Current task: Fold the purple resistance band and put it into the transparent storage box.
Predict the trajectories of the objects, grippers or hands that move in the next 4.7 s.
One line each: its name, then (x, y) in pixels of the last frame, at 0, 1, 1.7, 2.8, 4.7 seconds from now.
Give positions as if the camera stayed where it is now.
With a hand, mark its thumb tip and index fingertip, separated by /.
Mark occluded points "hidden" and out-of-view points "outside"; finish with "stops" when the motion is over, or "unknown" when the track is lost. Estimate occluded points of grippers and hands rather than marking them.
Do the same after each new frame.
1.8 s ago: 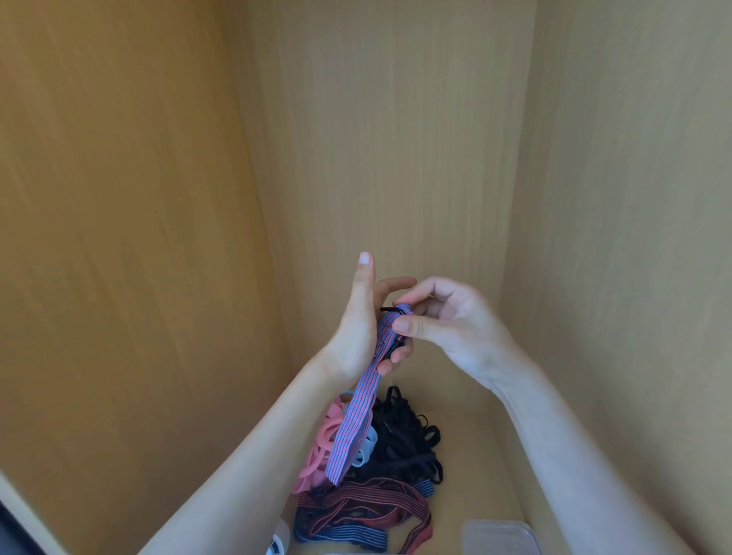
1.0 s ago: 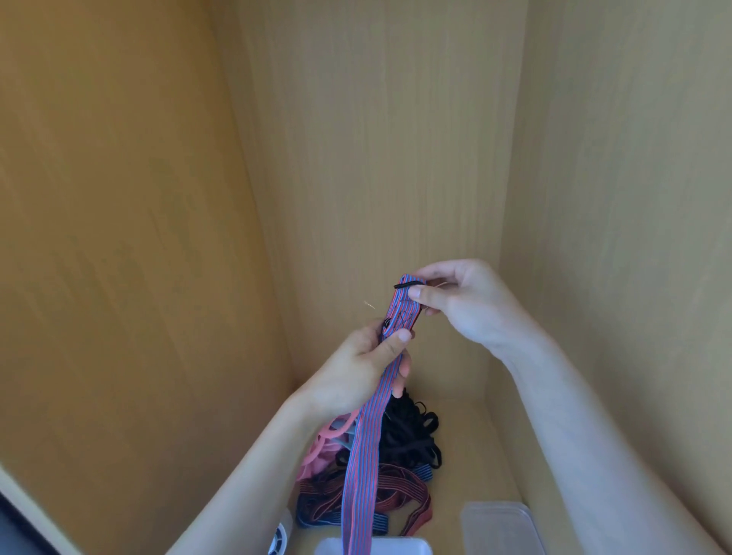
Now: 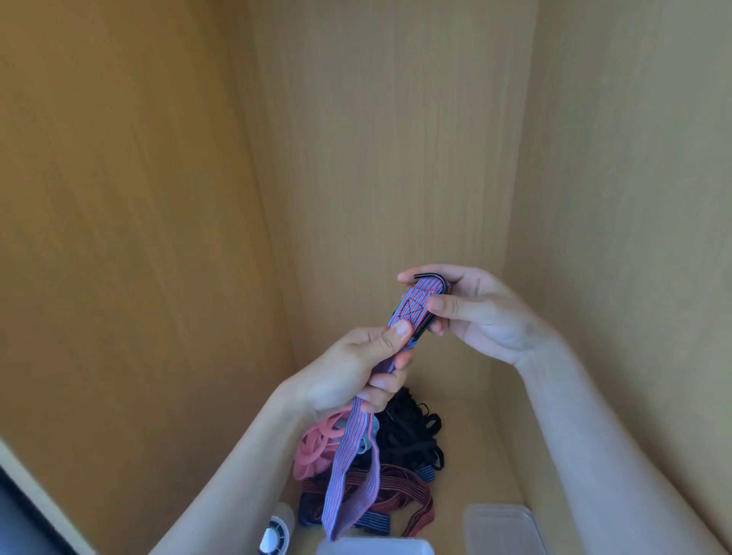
purple striped resistance band: (389, 349) (376, 384) (381, 397) (379, 414) (394, 384)
left hand: (409, 322)/(397, 362) (387, 335)/(404, 354) (335, 293)/(382, 333) (392, 364)/(397, 371) (398, 392)/(401, 373)
right hand: (425, 305)/(397, 281) (395, 323)/(394, 294) (384, 360)/(382, 340) (396, 340)/(396, 314) (400, 355)/(397, 337)

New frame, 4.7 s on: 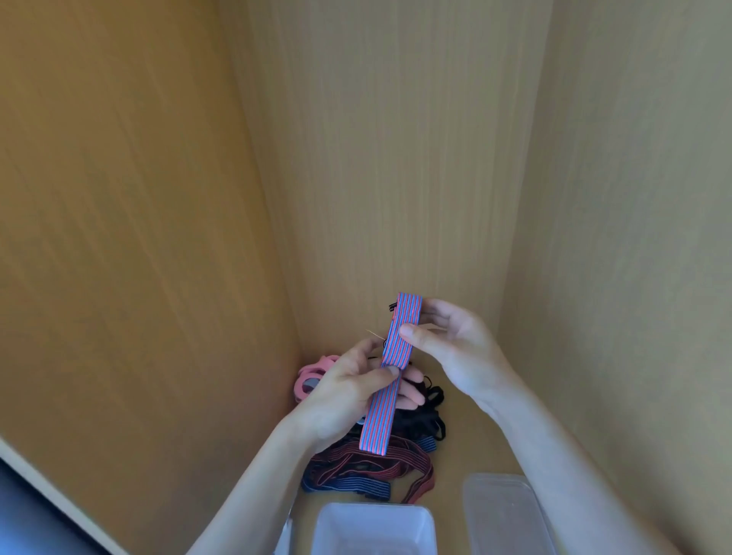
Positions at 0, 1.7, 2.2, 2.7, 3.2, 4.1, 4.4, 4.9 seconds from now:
purple striped resistance band: (395, 360) (376, 390) (380, 443) (365, 514) (353, 533) (352, 533) (350, 531) (354, 526)
left hand: (399, 369)/(402, 349) (391, 430)/(377, 360) (371, 480)/(364, 437) (356, 529)/(352, 493) (347, 521)/(335, 518) (324, 552)/(330, 518) (330, 540)/(328, 491) (337, 532)/(333, 498)
right hand: (401, 331)/(398, 312) (383, 394)/(393, 352) (383, 475)/(391, 429) (361, 538)/(377, 503) (366, 553)/(364, 524) (368, 547)/(358, 519) (369, 542)/(359, 509) (372, 542)/(378, 519)

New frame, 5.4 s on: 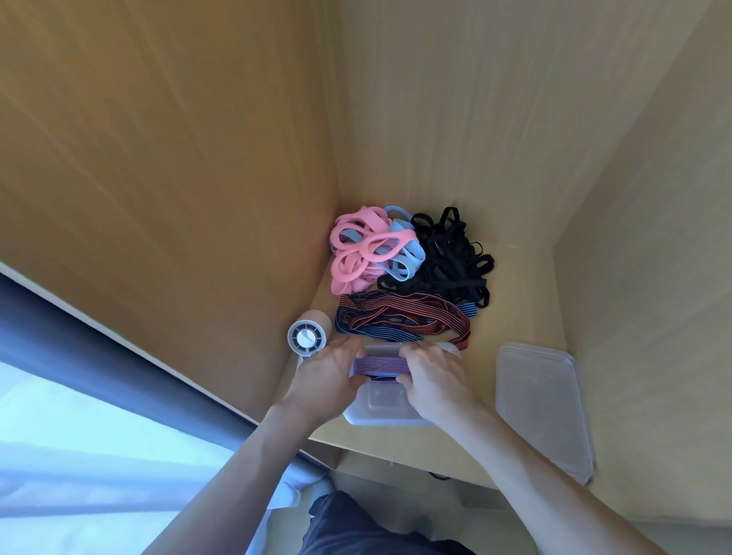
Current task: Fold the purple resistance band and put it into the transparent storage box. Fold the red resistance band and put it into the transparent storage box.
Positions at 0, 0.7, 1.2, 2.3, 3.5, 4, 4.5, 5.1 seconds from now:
purple striped resistance band: (380, 367) (387, 363) (389, 360) stops
red striped resistance band: (404, 311) (404, 311) (404, 311) (386, 305) (460, 249) (492, 207) (532, 170) (543, 138)
transparent storage box: (395, 390) (400, 385) (404, 382) (426, 364) stops
left hand: (365, 372)/(361, 355) (372, 364)/(367, 339) (372, 368)/(374, 329) (311, 383)/(324, 376) (411, 229)/(436, 198) (450, 99)/(457, 78) outside outside
right hand: (395, 371)/(398, 353) (400, 364)/(408, 341) (399, 364)/(404, 336) (400, 309)/(394, 295) (472, 200)/(472, 185) (502, 99)/(492, 111) outside outside

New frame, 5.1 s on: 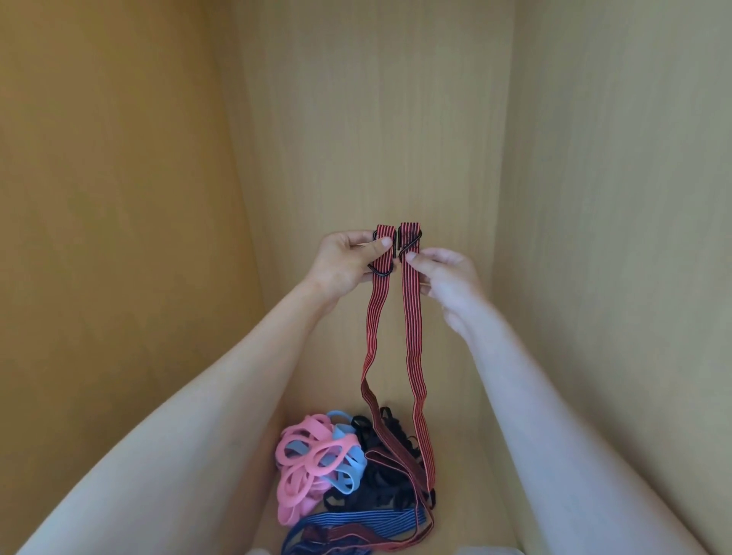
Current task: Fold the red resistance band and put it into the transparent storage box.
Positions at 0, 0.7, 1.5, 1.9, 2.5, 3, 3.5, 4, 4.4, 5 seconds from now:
red striped resistance band: (414, 372) (430, 370) (417, 375) (392, 373) (409, 346) (409, 365) (392, 367) (396, 385) (392, 383) (372, 394)
left hand: (388, 241)/(391, 249) (378, 234)/(376, 239) (371, 240)/(390, 246) (368, 242)/(393, 237) (387, 240)/(403, 234) (398, 252)/(416, 247) (386, 284)/(395, 264) (394, 310)/(414, 303) (393, 313)/(415, 319) (377, 311)/(400, 325)
right hand: (404, 256)/(409, 255) (429, 273)/(429, 260) (410, 261)/(418, 278) (405, 262)/(402, 272) (401, 260)/(401, 266) (404, 256)/(415, 271) (396, 262)/(397, 250) (398, 257)/(399, 257) (397, 256)/(401, 250) (379, 294)/(379, 277)

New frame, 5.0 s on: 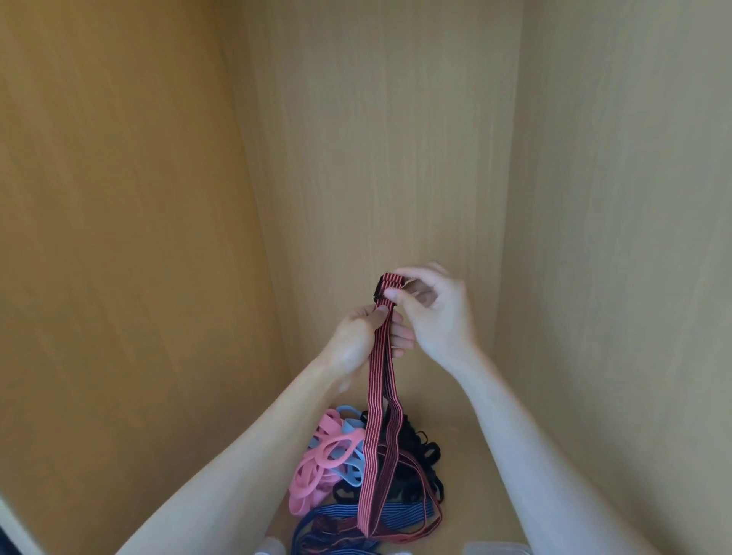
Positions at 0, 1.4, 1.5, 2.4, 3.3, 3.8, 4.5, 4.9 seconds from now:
red striped resistance band: (380, 389) (384, 409) (384, 409) (363, 402) (369, 385) (397, 331) (384, 414) (391, 415)
left hand: (384, 308)/(407, 322) (363, 292)/(405, 322) (364, 291)/(404, 323) (366, 287)/(403, 319) (388, 328)/(408, 341) (382, 328)/(401, 346) (376, 344)/(398, 354) (372, 343)/(401, 340)
right hand: (386, 291)/(386, 275) (377, 367)/(372, 309) (379, 367)/(368, 312) (388, 330)/(388, 326) (416, 298)/(401, 312) (408, 313)/(399, 318) (390, 349)/(385, 331) (387, 372)/(371, 340)

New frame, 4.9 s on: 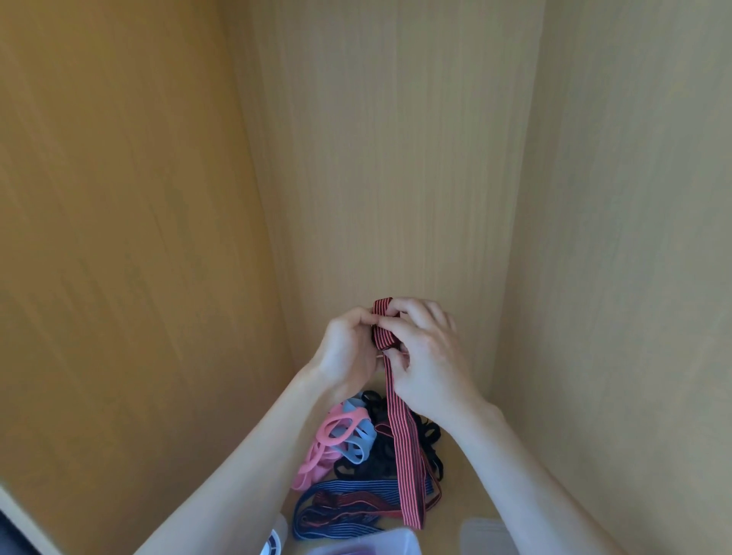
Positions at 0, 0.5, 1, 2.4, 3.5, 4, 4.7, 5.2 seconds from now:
red striped resistance band: (397, 395) (379, 393) (384, 393) (390, 395) (391, 401) (394, 383) (393, 395) (380, 377)
left hand: (378, 322)/(408, 320) (384, 343)/(390, 301) (393, 345)/(413, 327) (406, 355)/(414, 364) (401, 339)/(408, 332) (406, 361)/(416, 353) (410, 360)/(425, 359) (388, 379)/(400, 357)
right hand: (393, 352)/(377, 320) (396, 300)/(396, 296) (390, 316)/(390, 298) (387, 323)/(385, 296) (389, 369)/(384, 323) (395, 333)/(394, 328) (399, 339)/(402, 327) (383, 365)/(386, 332)

